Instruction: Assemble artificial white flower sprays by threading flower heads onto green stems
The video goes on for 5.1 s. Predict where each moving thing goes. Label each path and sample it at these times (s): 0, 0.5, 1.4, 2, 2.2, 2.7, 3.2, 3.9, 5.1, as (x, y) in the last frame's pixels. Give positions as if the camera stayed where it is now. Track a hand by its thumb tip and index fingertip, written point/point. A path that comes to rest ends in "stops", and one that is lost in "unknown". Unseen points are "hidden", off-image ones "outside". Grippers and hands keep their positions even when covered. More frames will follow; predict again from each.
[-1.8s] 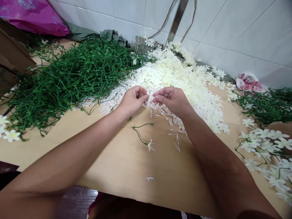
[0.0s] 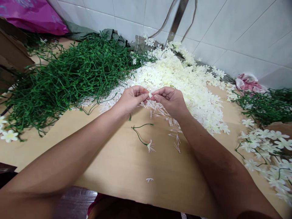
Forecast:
green forked stem with white blossom: (140, 135) (140, 135) (140, 137) (140, 125) (143, 123) (142, 123) stops
white flower head: (150, 95) (151, 95) (164, 90) (157, 110) (158, 107) (156, 109) (154, 110) (154, 110) (156, 107)
left hand: (148, 96)/(148, 94) (151, 96)/(150, 97) (151, 126)/(147, 124) (155, 114)/(153, 116) (155, 110)/(152, 113) (154, 109)/(152, 114) (155, 109)/(149, 114) (157, 109)/(150, 114) (155, 106)/(147, 112)
right hand: (152, 97)/(153, 95) (154, 96)/(155, 97) (159, 91)/(167, 91) (157, 110)/(160, 109) (159, 107)/(161, 109) (154, 109)/(161, 109) (152, 112)/(159, 112) (152, 114)/(158, 112) (157, 108)/(159, 108)

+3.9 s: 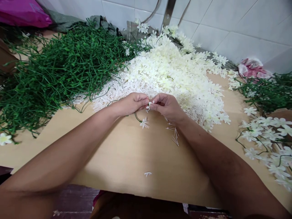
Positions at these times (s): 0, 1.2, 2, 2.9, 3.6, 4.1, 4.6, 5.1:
green forked stem with white blossom: (137, 117) (136, 117) (139, 113) (141, 115) (141, 114) (143, 113) (143, 115) (142, 117)
left hand: (153, 103)/(146, 108) (151, 99)/(142, 107) (150, 95)/(143, 103) (152, 98)/(146, 107) (150, 96)/(145, 104) (150, 95)/(145, 104) (149, 98)/(147, 104) (152, 101)/(148, 108)
right hand: (147, 108)/(154, 106) (152, 102)/(155, 101) (153, 101)/(155, 101) (151, 104)/(155, 103) (151, 102)/(154, 101) (153, 101)/(155, 101) (148, 105)/(153, 103) (146, 109)/(154, 107)

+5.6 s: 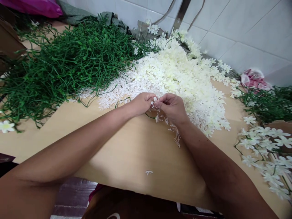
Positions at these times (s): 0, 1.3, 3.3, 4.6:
green forked stem with white blossom: (149, 116) (146, 117) (242, 134) (242, 134)
green forked stem: (121, 101) (121, 101) (137, 106) (145, 111)
white flower head: (154, 101) (161, 100) hidden hidden
left hand: (156, 99)/(153, 106) (165, 98)/(156, 107) (134, 105)/(136, 106) (153, 94)/(155, 91)
right hand: (150, 104)/(159, 104) (162, 101)/(164, 103) (157, 109)/(156, 109) (185, 86)/(184, 79)

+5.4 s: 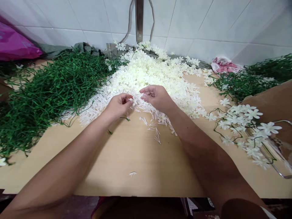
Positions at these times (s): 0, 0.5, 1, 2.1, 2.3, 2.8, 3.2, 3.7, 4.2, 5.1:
green forked stem: (118, 121) (118, 121) (118, 121) (118, 121) (118, 121) (118, 121) (113, 124) (113, 111) (119, 113) (121, 112)
white flower head: (133, 100) (136, 100) (136, 99) (137, 97) (139, 99) (134, 103) (131, 107) (133, 104) stops
left hand: (134, 102)/(133, 99) (137, 103)/(136, 99) (139, 103)/(136, 98) (135, 98)/(135, 94) (137, 100)/(136, 98) (134, 107)/(132, 107) (127, 120)/(128, 121) (129, 105)/(132, 104) (132, 103)/(129, 102) (135, 102)/(131, 104)
right hand: (141, 98)/(141, 95) (138, 96)/(139, 97) (138, 99)/(139, 100) (138, 99)/(142, 99) (137, 97)/(145, 96) (132, 103)/(137, 99) (128, 110)/(133, 106) (134, 101)/(138, 100) (132, 102)/(138, 101) (133, 105)/(140, 104)

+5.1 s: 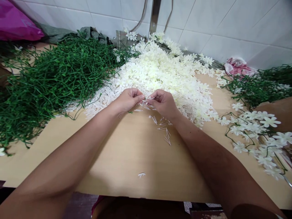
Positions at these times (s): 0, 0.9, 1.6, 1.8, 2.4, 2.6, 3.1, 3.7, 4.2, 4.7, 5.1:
green forked stem: (133, 108) (131, 109) (132, 109) (132, 110) (131, 112) (133, 111) (142, 88) (133, 122) (137, 107) stops
white flower head: (146, 99) (146, 101) (143, 101) (144, 100) (148, 98) (149, 98) (163, 86) (146, 137) (150, 116) stops
left hand: (146, 98)/(142, 100) (144, 99)/(141, 102) (144, 98)/(142, 100) (144, 96)/(142, 99) (150, 98)/(144, 106) (149, 98)/(145, 105) (140, 78)/(140, 86) (143, 119)/(142, 118) (144, 96)/(142, 100) (148, 87)/(146, 85) (147, 84)/(145, 86)
right hand: (144, 101)/(152, 101) (142, 105)/(150, 103) (140, 102)/(149, 100) (143, 100)/(150, 98) (149, 100)/(152, 98) (149, 98)/(153, 97) (162, 77)/(164, 86) (146, 101)/(146, 105) (159, 88)/(158, 89) (161, 87)/(162, 89) (158, 87)/(160, 89)

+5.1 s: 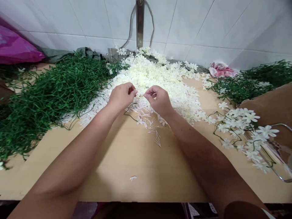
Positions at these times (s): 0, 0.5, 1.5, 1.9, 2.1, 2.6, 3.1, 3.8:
white flower head: (138, 93) (138, 97) (143, 97) (141, 95) (140, 96) stops
left hand: (135, 92)/(134, 94) (137, 96)/(135, 95) (143, 98)/(141, 97) (141, 97)/(137, 94) (140, 98)/(137, 94) (140, 97)/(136, 95) stops
right hand: (144, 94)/(146, 96) (145, 97)/(145, 100) (146, 94)/(146, 96) (145, 95)/(146, 95) (144, 95)/(146, 96) (144, 98)/(144, 99) (142, 97)/(144, 98) (143, 97)/(143, 102)

